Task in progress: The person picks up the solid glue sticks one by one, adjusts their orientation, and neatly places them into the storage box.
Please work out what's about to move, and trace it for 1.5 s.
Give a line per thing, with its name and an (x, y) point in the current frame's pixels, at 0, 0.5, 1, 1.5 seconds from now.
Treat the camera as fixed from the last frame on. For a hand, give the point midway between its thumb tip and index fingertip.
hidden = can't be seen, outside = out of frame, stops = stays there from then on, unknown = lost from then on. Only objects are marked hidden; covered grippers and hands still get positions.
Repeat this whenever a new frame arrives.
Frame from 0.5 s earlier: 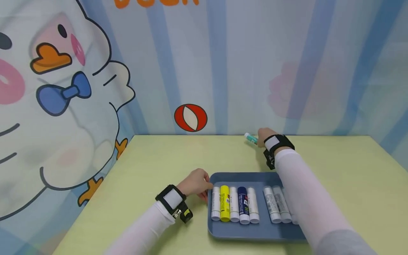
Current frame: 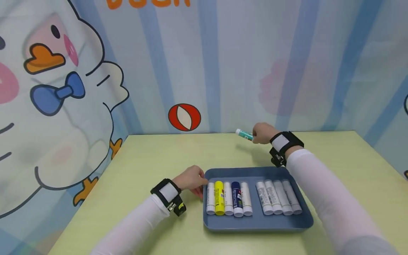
green and white glue stick: (245, 135) (239, 151) (236, 163) (235, 156)
left hand: (205, 180) (208, 161) (228, 161) (229, 162)
right hand: (252, 138) (243, 152) (241, 162) (242, 152)

